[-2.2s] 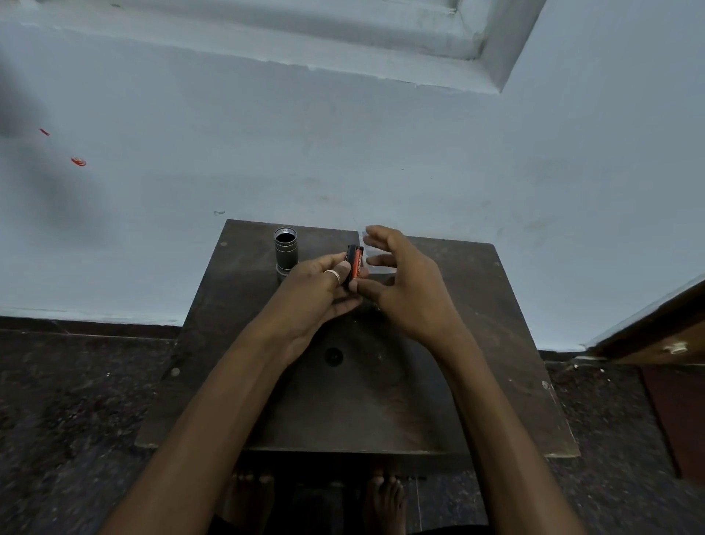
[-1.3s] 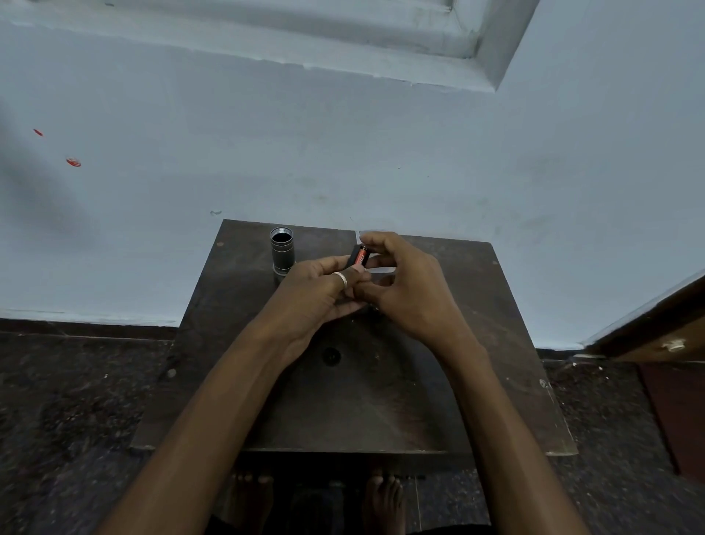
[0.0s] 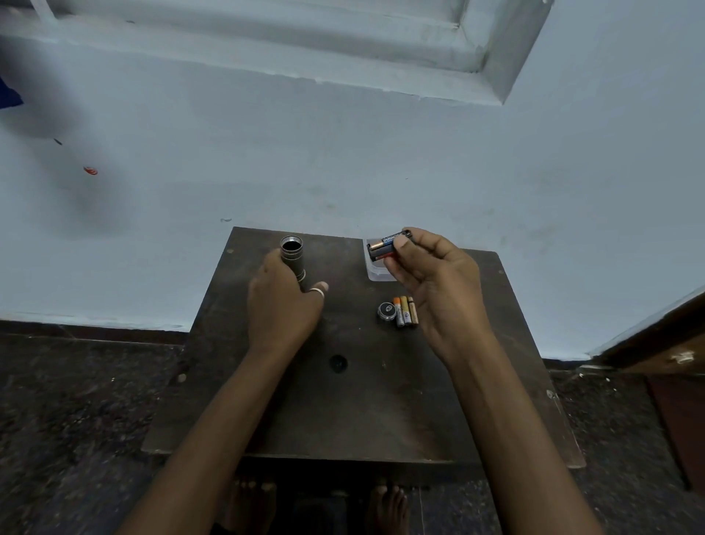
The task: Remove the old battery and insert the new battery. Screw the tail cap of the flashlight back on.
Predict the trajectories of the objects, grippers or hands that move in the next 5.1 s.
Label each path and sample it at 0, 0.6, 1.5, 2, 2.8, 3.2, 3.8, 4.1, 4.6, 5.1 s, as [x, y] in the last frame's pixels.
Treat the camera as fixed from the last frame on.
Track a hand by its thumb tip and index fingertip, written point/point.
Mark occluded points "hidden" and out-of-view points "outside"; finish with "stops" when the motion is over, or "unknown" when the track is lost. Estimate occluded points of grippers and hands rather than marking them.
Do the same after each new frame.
silver flashlight body: [293, 263] [315, 258] [334, 265] [333, 261] [329, 262] [331, 263] [335, 269] stops
black battery holder with batteries: [389, 245] [403, 249] [375, 248] hidden hidden hidden hidden hidden hidden hidden
flashlight tail cap: [387, 313] [387, 313] [387, 313] [387, 313] [381, 287] [393, 258] [372, 262] [370, 266] stops
left hand: [323, 283]/[290, 262] [317, 270]/[323, 242] [331, 279]/[336, 243] [331, 275]/[336, 243] [331, 273]/[332, 244] [331, 274]/[334, 242] [328, 283]/[338, 250] stops
right hand: [400, 244]/[401, 236] [407, 245]/[402, 245] [373, 248]/[392, 240] [398, 250]/[400, 241] [380, 295]/[378, 281] [391, 265]/[393, 244] [376, 274]/[374, 247] [373, 277]/[372, 251] [371, 279]/[371, 254] [368, 270]/[369, 269]

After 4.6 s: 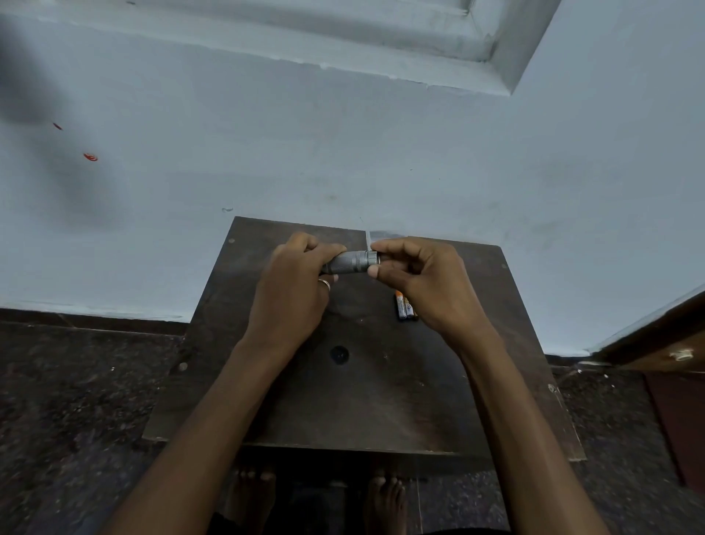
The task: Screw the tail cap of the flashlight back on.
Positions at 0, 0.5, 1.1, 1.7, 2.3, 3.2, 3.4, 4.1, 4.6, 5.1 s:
flashlight tail cap: [373, 259] [373, 261] [377, 265] [374, 263] [373, 264] [383, 261] [389, 265] [387, 263] stops
left hand: [327, 276]/[343, 243] [327, 275]/[343, 244] [325, 278]/[347, 245] [319, 276]/[341, 241] [318, 275]/[342, 241] [312, 227]/[323, 256] [316, 232]/[327, 251] [311, 231]/[324, 246] stops
right hand: [375, 270]/[375, 246] [372, 261]/[372, 260] [384, 233]/[395, 283] [373, 253]/[379, 282] [367, 276]/[369, 265] [383, 252]/[376, 261] [388, 242]/[377, 269] [388, 245]/[380, 278] [384, 246]/[377, 275] [381, 258]/[377, 267]

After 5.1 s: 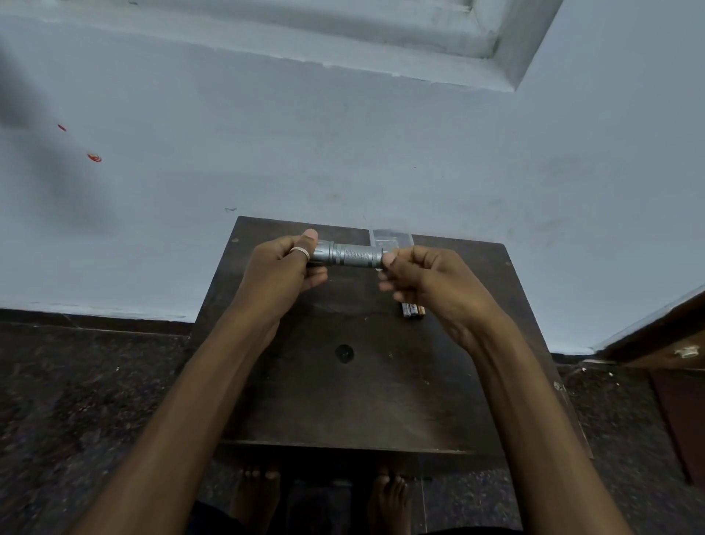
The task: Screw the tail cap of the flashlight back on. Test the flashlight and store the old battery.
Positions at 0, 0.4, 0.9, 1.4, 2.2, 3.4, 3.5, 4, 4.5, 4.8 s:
silver flashlight body: [344, 254] [344, 255] [345, 254] [349, 250] [352, 250] [351, 243] [351, 241] [360, 240] [367, 243] [377, 238]
flashlight tail cap: [387, 258] [386, 257] [384, 256] [390, 254] [395, 254] [394, 244] [396, 242] [406, 234] [410, 236] [425, 231]
left hand: [310, 228]/[325, 245] [311, 228]/[326, 243] [312, 228]/[325, 241] [314, 225]/[328, 238] [317, 225]/[332, 238] [319, 224]/[332, 234] [319, 224]/[334, 234] [330, 229]/[340, 233] [338, 236]/[346, 236] [249, 186]/[299, 210]
right hand: [385, 256]/[381, 265] [383, 264]/[381, 252] [385, 253]/[381, 255] [396, 233]/[381, 266] [395, 238]/[384, 270] [401, 218]/[394, 241] [393, 221]/[396, 235] [397, 223]/[402, 236] [389, 225]/[402, 238] [405, 221]/[410, 234]

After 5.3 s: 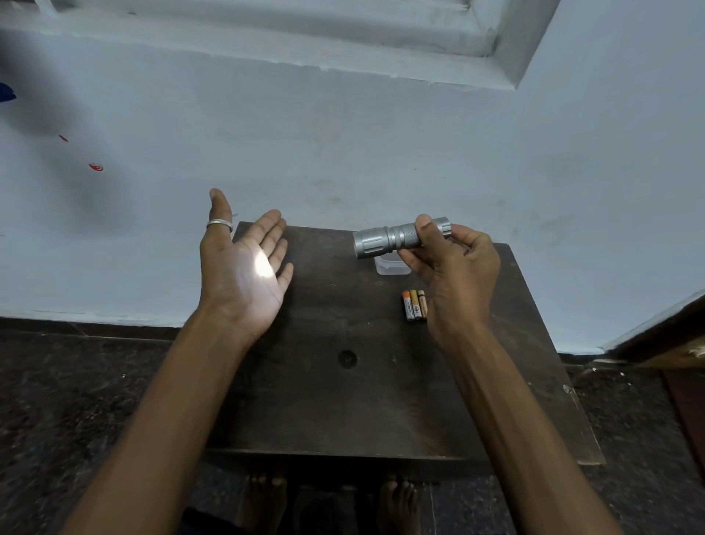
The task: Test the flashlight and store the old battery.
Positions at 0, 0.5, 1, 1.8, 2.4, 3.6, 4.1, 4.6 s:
silver flashlight body: [394, 238] [418, 230] [410, 237] [405, 237] [408, 216] [405, 233] [383, 236] [380, 235]
flashlight tail cap: [443, 227] [467, 227] [459, 224] [454, 228] [454, 228] [454, 221] [435, 225] [430, 218]
right hand: [425, 219]/[438, 226] [444, 218]/[464, 227] [440, 216]/[450, 226] [437, 217]/[439, 225] [432, 216]/[447, 221] [440, 211]/[453, 211] [418, 217]/[418, 218] [411, 214]/[430, 212]

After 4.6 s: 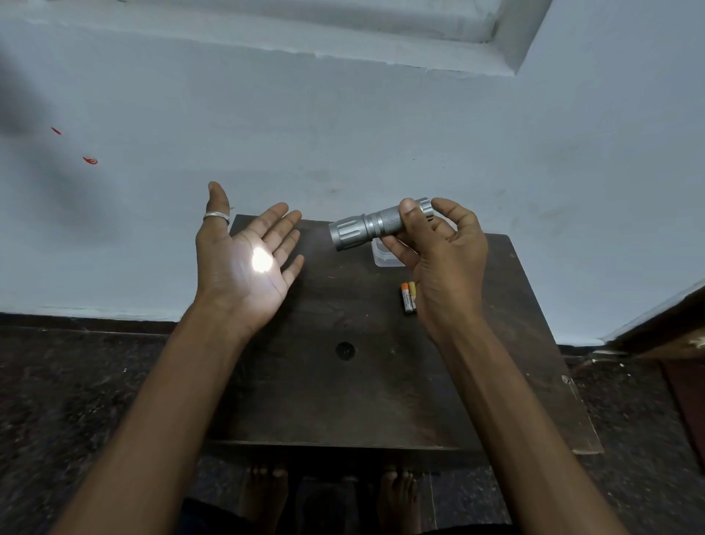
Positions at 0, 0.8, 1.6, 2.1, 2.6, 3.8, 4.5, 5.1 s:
silver flashlight body: [377, 225] [380, 224] [351, 236] [307, 230] [256, 197] stops
flashlight tail cap: [426, 207] [429, 206] [369, 207] [311, 206] [252, 175] stops
white battery with orange tip: [405, 298] [405, 298] [405, 298] [405, 298] [405, 298] [401, 294] [401, 231] [392, 231]
pair of yellow and copper batteries: [413, 295] [413, 295] [413, 295] [413, 295] [413, 295] [418, 290] [416, 272] [389, 231]
left hand: [228, 181]/[298, 205] [232, 184]/[300, 204] [352, 273]/[348, 253] [288, 259]/[301, 231] [249, 221]/[251, 215] [401, 298]/[396, 294] [379, 222]/[380, 211] [362, 207]/[360, 201]
right hand: [408, 204]/[427, 203] [411, 203]/[429, 200] [342, 226]/[351, 232] [291, 244]/[295, 246] [246, 211]/[257, 215] [415, 298]/[428, 309] [424, 273]/[430, 276] [398, 226]/[396, 221]

